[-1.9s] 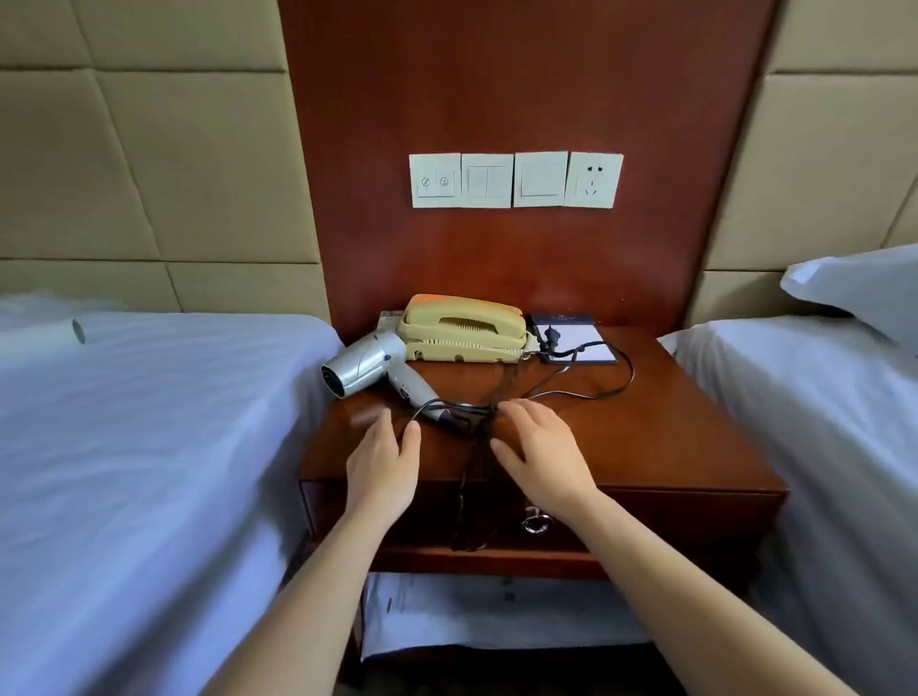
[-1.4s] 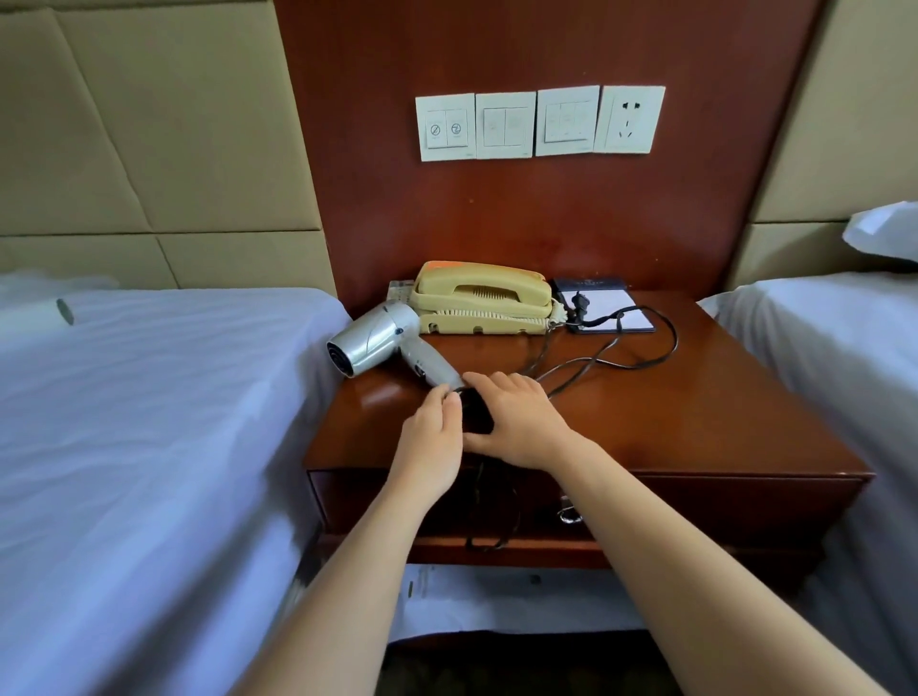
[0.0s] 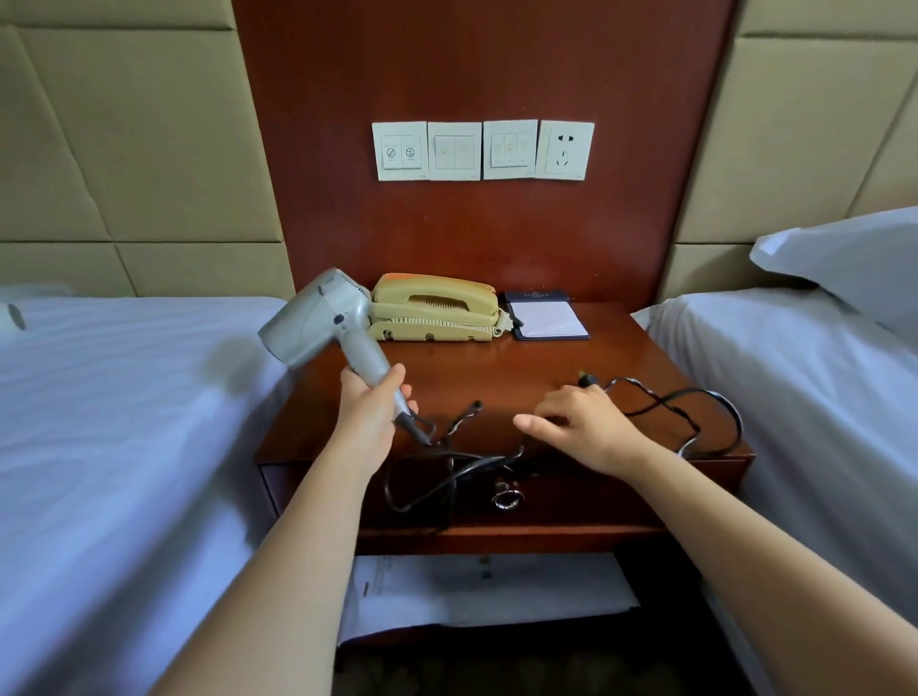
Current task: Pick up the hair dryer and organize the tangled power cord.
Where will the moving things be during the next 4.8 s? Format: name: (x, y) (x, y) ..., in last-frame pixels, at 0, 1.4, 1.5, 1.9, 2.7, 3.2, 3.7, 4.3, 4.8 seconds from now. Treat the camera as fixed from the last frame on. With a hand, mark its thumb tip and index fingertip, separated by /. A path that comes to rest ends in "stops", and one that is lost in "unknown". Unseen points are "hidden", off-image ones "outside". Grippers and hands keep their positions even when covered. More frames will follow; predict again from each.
silver hair dryer: (339, 327) (317, 346) (317, 343) (320, 333) (365, 334) (347, 346) (319, 325) (314, 300) (329, 273)
black power cord: (519, 453) (582, 346) (586, 348) (560, 371) (544, 383) (558, 391) (534, 377) (508, 387) (522, 409)
left hand: (402, 369)/(383, 360) (408, 356)/(370, 357) (408, 353)/(370, 354) (412, 358)/(388, 349) (435, 368)/(421, 370) (427, 348)/(415, 356) (398, 345)/(382, 342) (396, 337)/(378, 336) (386, 345)/(366, 330)
right hand: (516, 418)/(556, 444) (485, 314)/(471, 284) (463, 354)/(445, 325) (481, 396)/(505, 411) (535, 379)/(567, 386) (513, 442)/(462, 435) (487, 400)/(506, 437) (508, 361)/(533, 390) (521, 421)/(572, 449)

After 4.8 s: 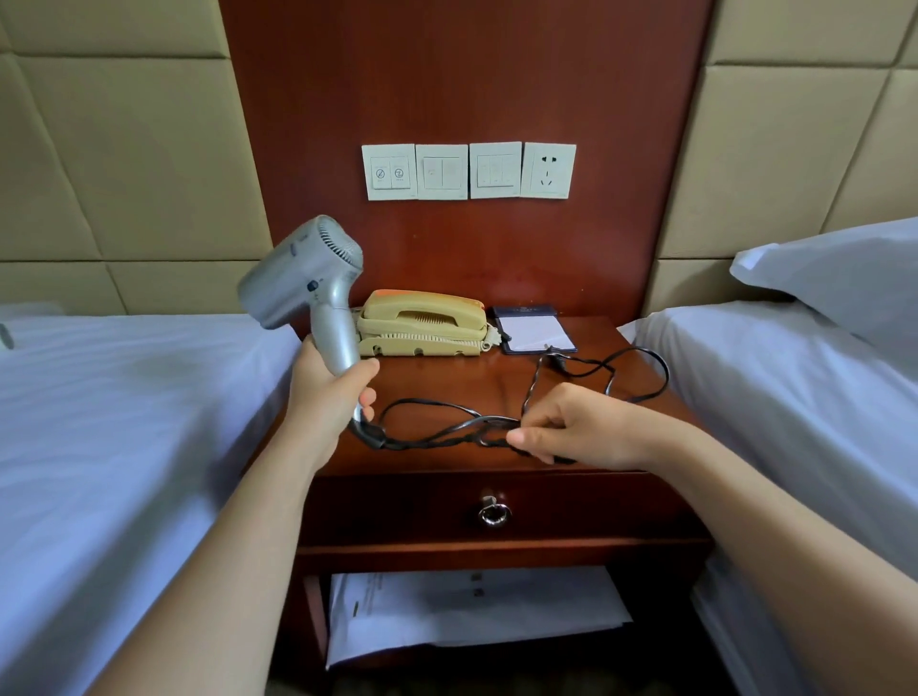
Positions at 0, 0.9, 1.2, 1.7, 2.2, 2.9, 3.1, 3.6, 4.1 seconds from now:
silver hair dryer: (316, 290) (447, 391) (508, 412) (550, 430) (505, 324) (435, 335) (461, 332) (455, 330) (435, 334)
black power cord: (505, 422) (586, 426) (605, 428) (665, 453) (614, 446) (515, 433) (510, 429) (484, 433) (493, 379)
left hand: (373, 360)/(352, 345) (425, 451)/(432, 452) (457, 415)/(473, 474) (489, 443)/(502, 497) (435, 360)/(480, 417) (432, 400)/(419, 374) (451, 406)/(439, 391) (423, 355)/(418, 396) (394, 353)/(389, 395)
right hand: (504, 434)/(554, 461) (512, 375)/(566, 376) (516, 366)/(585, 363) (552, 383)/(577, 399) (539, 385)/(576, 407) (468, 383)/(479, 391) (467, 364)/(475, 374) (447, 415)/(507, 429) (496, 394)/(567, 408)

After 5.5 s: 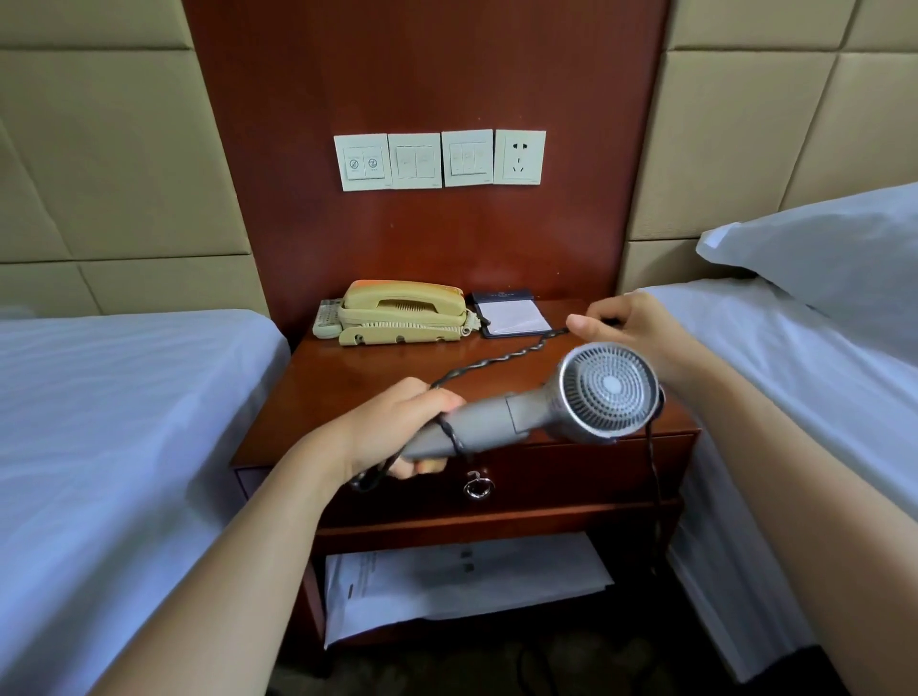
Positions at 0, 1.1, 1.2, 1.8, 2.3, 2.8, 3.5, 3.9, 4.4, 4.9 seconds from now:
silver hair dryer: (552, 406) (452, 373) (486, 395) (545, 469) (517, 443) (491, 318) (447, 341) (529, 443) (520, 452) (547, 379)
black power cord: (524, 350) (442, 386) (459, 391) (463, 414) (502, 366) (518, 369) (436, 393) (463, 416) (457, 405) (454, 437)
left hand: (461, 401)/(460, 443) (384, 369)/(401, 400) (415, 374)/(434, 415) (495, 438)/(446, 464) (439, 416)/(450, 449) (417, 349)/(433, 400) (391, 351)/(396, 394) (484, 413)/(474, 436) (460, 428)/(450, 453) (465, 403)/(436, 433)
right hand: (563, 319)/(603, 352) (459, 347)/(465, 365) (468, 339)/(477, 355) (448, 377)/(495, 376) (550, 344)/(595, 366) (542, 356)/(553, 390) (461, 385)/(483, 411) (448, 359)/(478, 378) (490, 371)/(543, 389) (567, 367)/(582, 399)

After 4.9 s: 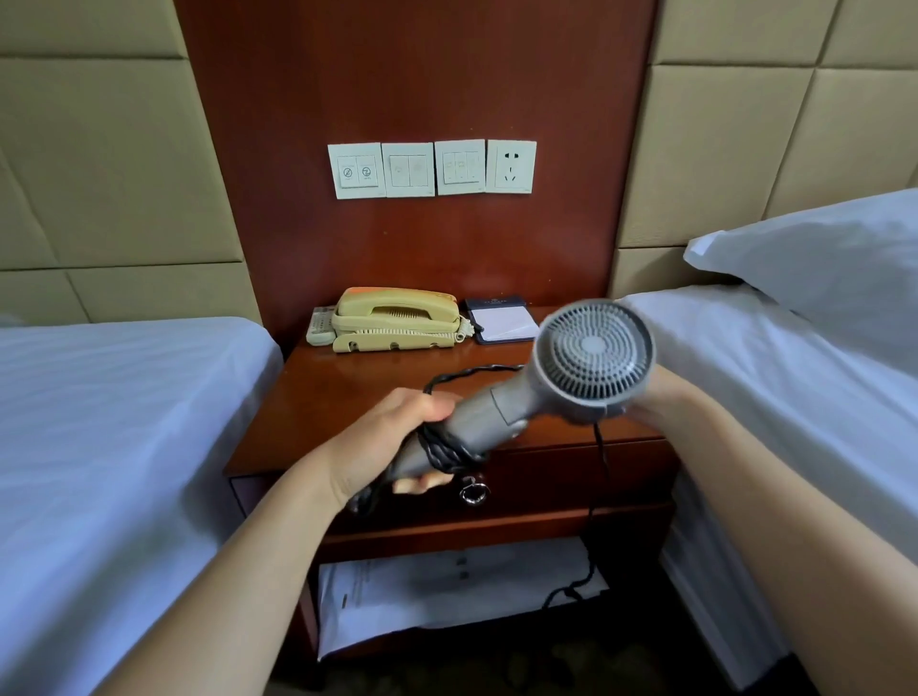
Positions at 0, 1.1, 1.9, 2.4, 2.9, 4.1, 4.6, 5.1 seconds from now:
silver hair dryer: (542, 383) (473, 355) (541, 443) (522, 430) (544, 433) (507, 436) (550, 478) (556, 488)
black power cord: (450, 442) (447, 412) (475, 430) (475, 396) (441, 455) (448, 441) (461, 470) (459, 472)
left hand: (461, 408)/(432, 438) (420, 370)/(435, 394) (497, 443)/(484, 438) (480, 400)/(464, 411) (468, 406)/(453, 446) (456, 368)/(428, 437) (484, 422)/(423, 459) (487, 433)/(446, 466)
right hand: (561, 372)/(577, 403) (470, 392)/(506, 415) (476, 394)/(537, 395) (511, 369)/(570, 393) (547, 348)/(582, 384) (454, 384)/(476, 396) (466, 409)/(510, 410) (488, 391)/(532, 410)

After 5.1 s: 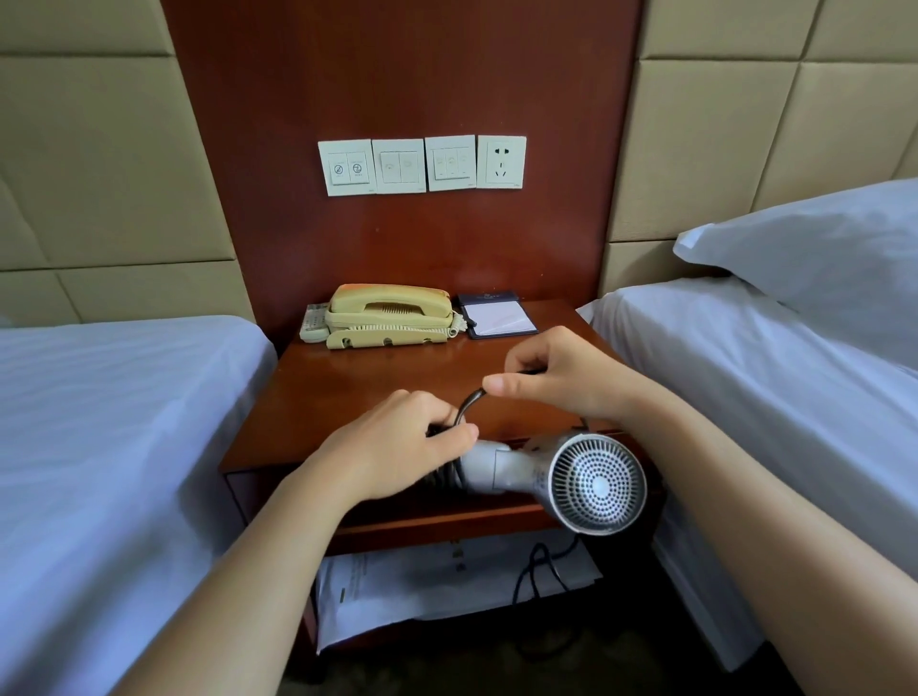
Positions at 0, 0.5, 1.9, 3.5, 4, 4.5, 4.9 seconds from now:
silver hair dryer: (545, 475) (471, 349) (563, 475) (506, 417) (582, 481) (527, 385) (440, 315)
black power cord: (450, 462) (408, 414) (468, 441) (448, 428) (485, 492) (451, 446) (411, 391)
left hand: (478, 423)/(438, 456) (400, 361)/(415, 418) (515, 452)/(450, 468) (453, 373)/(411, 426) (531, 461)/(471, 484) (468, 393)/(470, 455) (400, 335)/(420, 394)
right hand: (478, 382)/(521, 400) (512, 392)/(535, 416) (504, 367)/(548, 386) (487, 370)/(524, 385) (508, 379)/(549, 400) (504, 428)/(496, 420) (469, 426)/(487, 473)

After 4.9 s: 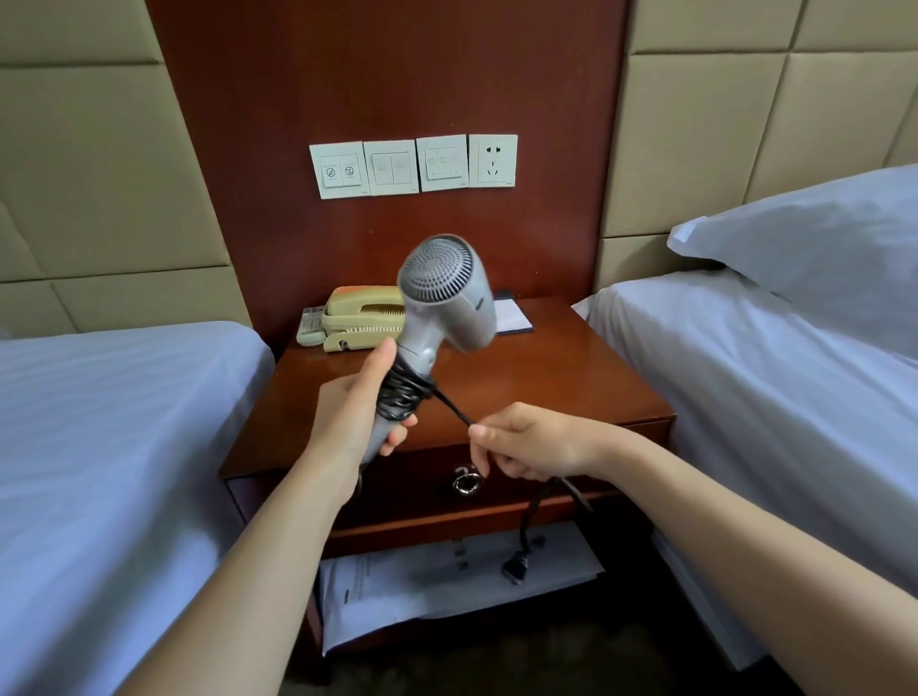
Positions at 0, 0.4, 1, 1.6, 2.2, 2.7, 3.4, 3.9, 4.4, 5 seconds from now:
silver hair dryer: (433, 316) (435, 346) (520, 444) (535, 436) (506, 424) (492, 448) (409, 330) (440, 375) (533, 491) (570, 523)
black power cord: (407, 392) (406, 403) (460, 450) (478, 439) (453, 427) (408, 451) (365, 388) (399, 403) (459, 474) (467, 504)
left hand: (394, 337)/(416, 394) (401, 354)/(394, 398) (447, 372)/(451, 435) (482, 398)/(461, 439) (454, 384)/(442, 402) (410, 402)/(372, 440) (338, 358)/(366, 388) (378, 351)/(379, 385) (472, 395)/(463, 444) (504, 441)/(440, 467)
right hand: (465, 425)/(484, 471) (451, 470)/(465, 478) (458, 416)/(516, 386) (511, 391)/(565, 386) (531, 371)/(552, 377) (534, 363)/(580, 381) (457, 446)/(496, 464) (449, 394)/(470, 401) (497, 404)/(554, 377) (472, 413)/(518, 423)

